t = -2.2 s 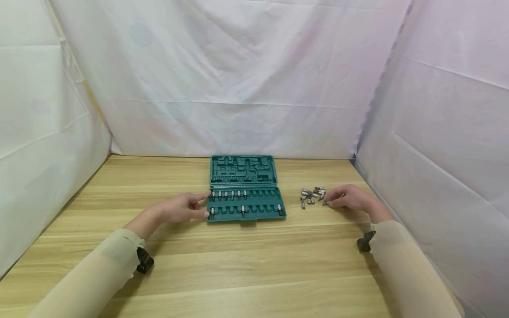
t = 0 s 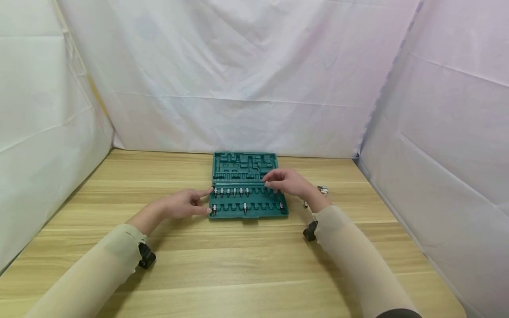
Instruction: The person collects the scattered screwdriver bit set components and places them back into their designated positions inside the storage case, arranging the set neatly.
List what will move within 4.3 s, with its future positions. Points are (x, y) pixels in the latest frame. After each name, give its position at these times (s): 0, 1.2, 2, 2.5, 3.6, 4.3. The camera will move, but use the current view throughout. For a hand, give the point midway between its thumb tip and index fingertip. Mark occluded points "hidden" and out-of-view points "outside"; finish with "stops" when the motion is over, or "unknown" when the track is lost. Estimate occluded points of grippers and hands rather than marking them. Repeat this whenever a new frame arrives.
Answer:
silver socket screwdriver bit: (266, 185) (257, 189) (254, 192) stops
right hand: (265, 183) (255, 188) (253, 192) (254, 192) (254, 192) (279, 179)

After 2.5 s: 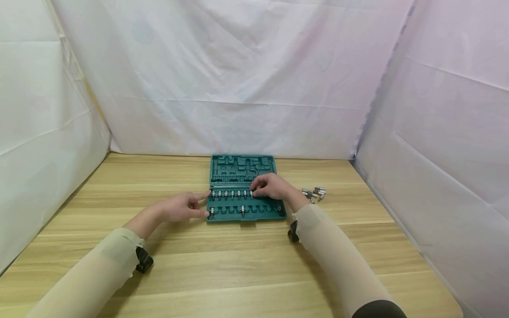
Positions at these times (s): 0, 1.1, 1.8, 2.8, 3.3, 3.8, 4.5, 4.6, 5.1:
silver socket screwdriver bit: (321, 198) (321, 198) hidden (320, 199) (321, 200) (324, 202) (315, 191) (311, 189) (299, 183)
right hand: (252, 193) (252, 194) (277, 181) (324, 198) (325, 201) (327, 204) (318, 192) (314, 191) (301, 184)

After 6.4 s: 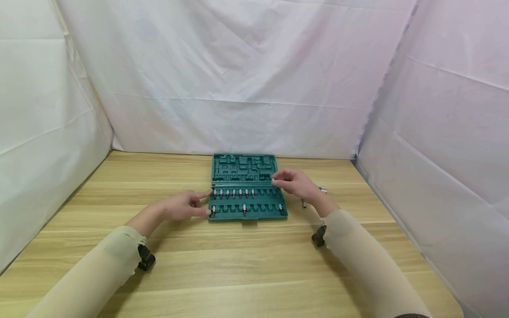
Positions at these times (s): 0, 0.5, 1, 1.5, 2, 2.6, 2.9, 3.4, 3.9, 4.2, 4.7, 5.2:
silver socket screwdriver bit: (274, 180) (262, 182) (260, 189) stops
right hand: (273, 180) (262, 183) (259, 190) (259, 191) (260, 193) (260, 193) (260, 192) (260, 192) (274, 183) (294, 184) (319, 194) (319, 197)

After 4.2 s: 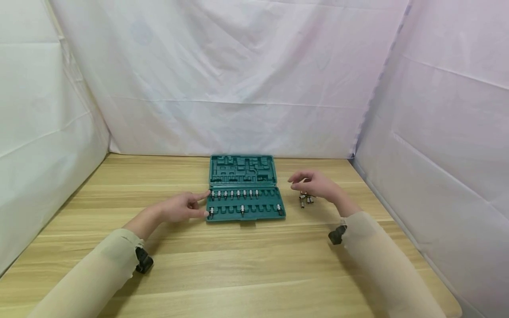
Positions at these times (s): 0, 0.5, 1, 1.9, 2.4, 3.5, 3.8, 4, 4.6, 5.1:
silver socket screwdriver bit: hidden (314, 195) (314, 195) (318, 197) (312, 187) (282, 181) (275, 181) (271, 181) (264, 190) (263, 192)
right hand: (292, 184) (317, 194) (317, 197) (323, 200) (317, 190) (283, 179) (275, 178) (271, 179) (264, 189) (264, 193)

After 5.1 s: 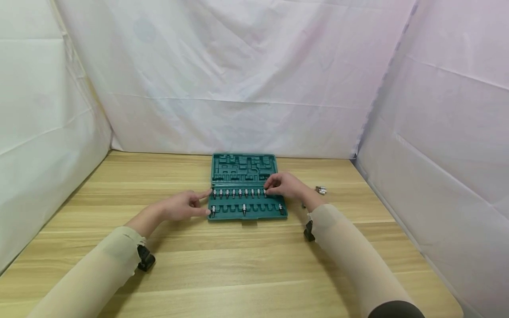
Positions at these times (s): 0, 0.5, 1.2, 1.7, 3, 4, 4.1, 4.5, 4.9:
silver socket screwdriver bit: (315, 201) (315, 201) (315, 201) (315, 201) (316, 201) (312, 192) (309, 191) (299, 184) (289, 184)
right hand: (266, 192) (266, 192) (271, 189) (297, 188) (320, 204) (314, 194) (312, 192) (299, 183) (290, 183)

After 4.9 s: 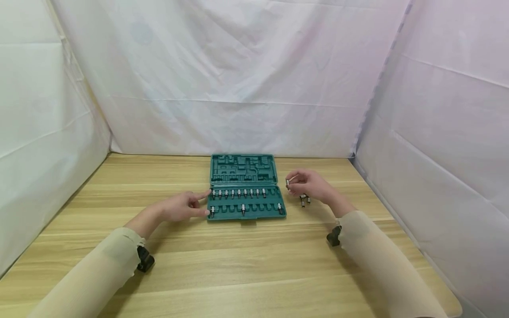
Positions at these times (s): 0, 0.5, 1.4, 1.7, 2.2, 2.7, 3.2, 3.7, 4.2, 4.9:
silver socket screwdriver bit: (288, 184) (278, 184) (270, 191) stops
right hand: (289, 183) (278, 184) (271, 191) (271, 192) (272, 192) (272, 190) (289, 183) (320, 184) (325, 191) (325, 196)

